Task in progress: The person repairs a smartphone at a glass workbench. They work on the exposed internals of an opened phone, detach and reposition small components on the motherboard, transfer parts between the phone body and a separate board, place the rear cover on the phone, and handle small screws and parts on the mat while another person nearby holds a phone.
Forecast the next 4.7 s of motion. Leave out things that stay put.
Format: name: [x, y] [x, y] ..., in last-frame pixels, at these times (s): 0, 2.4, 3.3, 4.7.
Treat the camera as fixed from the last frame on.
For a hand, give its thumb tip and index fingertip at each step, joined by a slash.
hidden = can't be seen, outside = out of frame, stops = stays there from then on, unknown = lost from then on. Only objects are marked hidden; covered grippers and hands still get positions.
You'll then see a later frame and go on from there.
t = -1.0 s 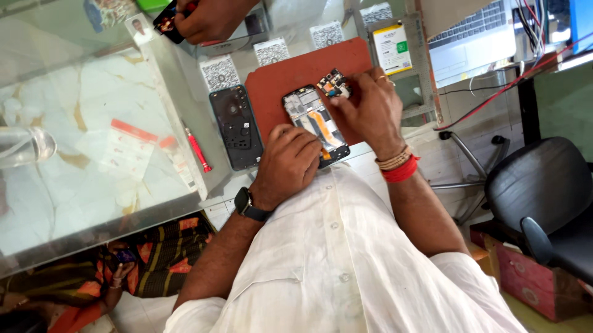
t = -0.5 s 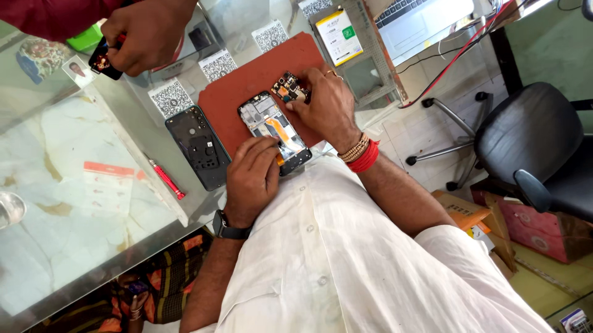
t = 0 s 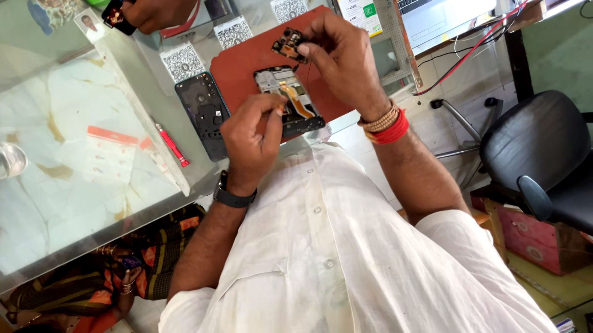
black phone display assembly: [289, 102] [281, 54] [309, 68] [313, 59]
small phone motherboard: [291, 44] hidden [274, 72] [262, 69]
left hand: [274, 110]/[278, 105] [238, 49]/[249, 49] [267, 87]/[259, 67] [295, 85]/[293, 76]

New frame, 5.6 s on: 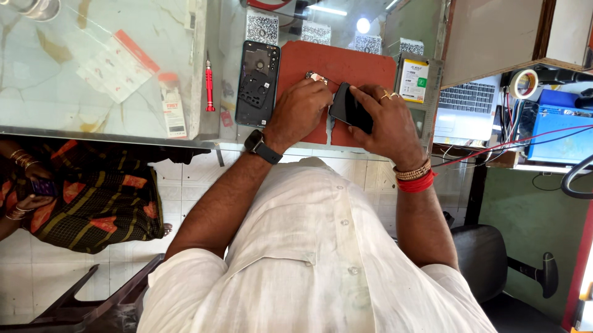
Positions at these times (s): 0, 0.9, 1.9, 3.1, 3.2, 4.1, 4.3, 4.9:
small phone motherboard: [317, 81] [319, 87] [310, 87] [309, 86] [308, 87] [311, 86] [312, 87] [312, 98]
left hand: [323, 103]/[327, 103] [319, 110]/[320, 111] [306, 106]/[316, 104] [306, 109]/[315, 106] [306, 109]/[314, 106] [309, 110]/[314, 106] [310, 110]/[314, 107] [303, 113]/[318, 82]
right hand: [353, 130]/[352, 87] [347, 134]/[344, 95] [346, 141]/[355, 133] [334, 169]/[336, 160] [339, 186]/[338, 179] [328, 130]/[326, 98] [324, 130]/[323, 104] [316, 119]/[321, 106]

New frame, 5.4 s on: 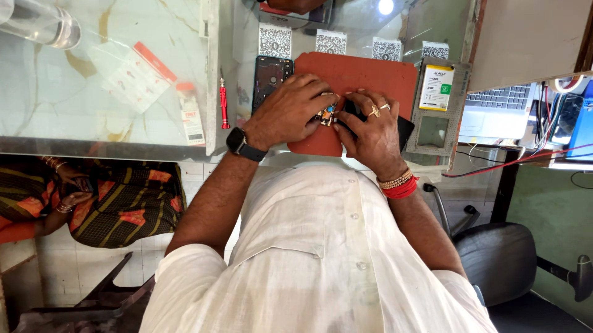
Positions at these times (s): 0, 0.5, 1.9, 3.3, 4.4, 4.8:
left hand: [316, 121]/[333, 99] [314, 125]/[332, 94] [332, 125]/[336, 108] [330, 124]/[330, 118] [320, 127]/[331, 97] [323, 128]/[335, 97]

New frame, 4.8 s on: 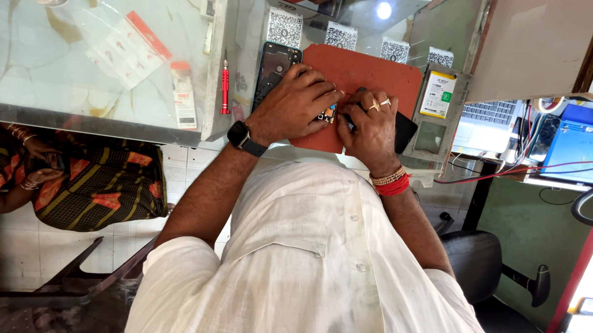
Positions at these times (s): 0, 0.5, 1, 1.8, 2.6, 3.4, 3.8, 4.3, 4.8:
small phone motherboard: [327, 110] [329, 105] [329, 106] [329, 106] [328, 107] [329, 111] [331, 102] [324, 97] [324, 97]
white and yellow phone battery: [437, 94] [437, 94] [437, 94] [437, 94] [437, 94] [437, 94] [437, 94] [434, 86] [430, 81]
left hand: [323, 124]/[340, 93] [325, 114]/[345, 87] [327, 115]/[347, 89] [327, 114]/[349, 87] [325, 116]/[346, 88] [329, 121]/[350, 91] [326, 119]/[343, 79] [289, 117]/[292, 80] [300, 129]/[302, 96]
right hand: [340, 117]/[342, 110] [339, 115]/[343, 107] [340, 119]/[339, 112] [340, 121]/[338, 110] [340, 120]/[337, 109] [340, 122]/[338, 112] [391, 103]/[396, 93] [419, 86]/[456, 71] [416, 81]/[445, 65]

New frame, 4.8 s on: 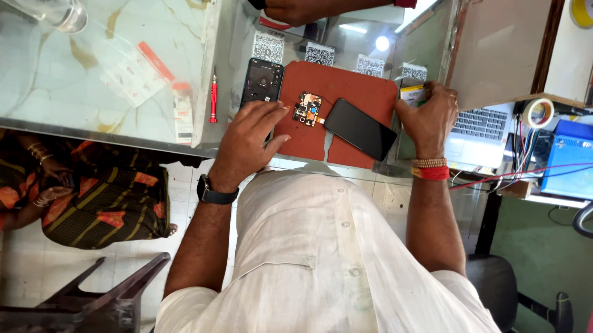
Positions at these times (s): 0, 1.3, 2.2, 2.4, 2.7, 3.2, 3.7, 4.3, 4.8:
white and yellow phone battery: [413, 98] [335, 156] [338, 179] [346, 149] [360, 100] [352, 99] [349, 102] stops
left hand: [286, 140]/[285, 109] [325, 149]/[330, 133] [335, 178]/[333, 171] [322, 167]/[318, 137] [301, 137]/[297, 112] [312, 140]/[310, 126] [316, 138]/[315, 123] [318, 135]/[319, 127] [319, 137]/[317, 129]
right hand: [400, 99]/[427, 84] [329, 174]/[335, 120] [350, 179]/[331, 173] [357, 156]/[346, 141] [353, 112]/[358, 88] [345, 111]/[348, 90] [340, 113]/[346, 92] stops

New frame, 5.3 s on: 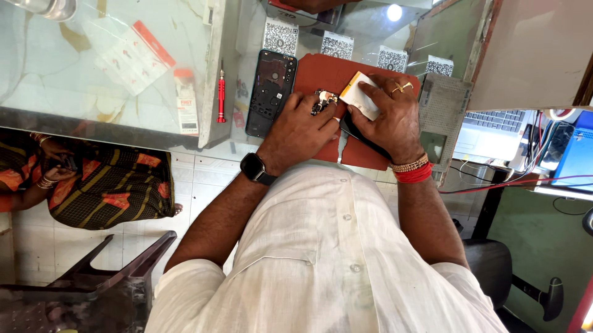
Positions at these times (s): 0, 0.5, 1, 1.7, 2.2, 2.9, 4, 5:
black phone display assembly: [371, 136] [371, 136] [371, 136] [371, 136] [380, 131] [378, 132] [378, 121] [381, 121]
white and yellow phone battery: [363, 95] [362, 94] [361, 88] [362, 83] stops
left hand: [335, 132]/[329, 123] [334, 130]/[332, 122] [327, 126]/[330, 100] [319, 123]/[330, 89] [333, 122]/[348, 92] [345, 97]/[370, 69] [316, 120]/[339, 80] [305, 117]/[333, 84]
right hand: [352, 107]/[361, 83] [353, 108]/[361, 82] [353, 105]/[357, 78] [357, 108]/[362, 78] [364, 148]/[389, 107] [368, 148]/[387, 112] [375, 141]/[385, 108] [367, 140]/[383, 112]

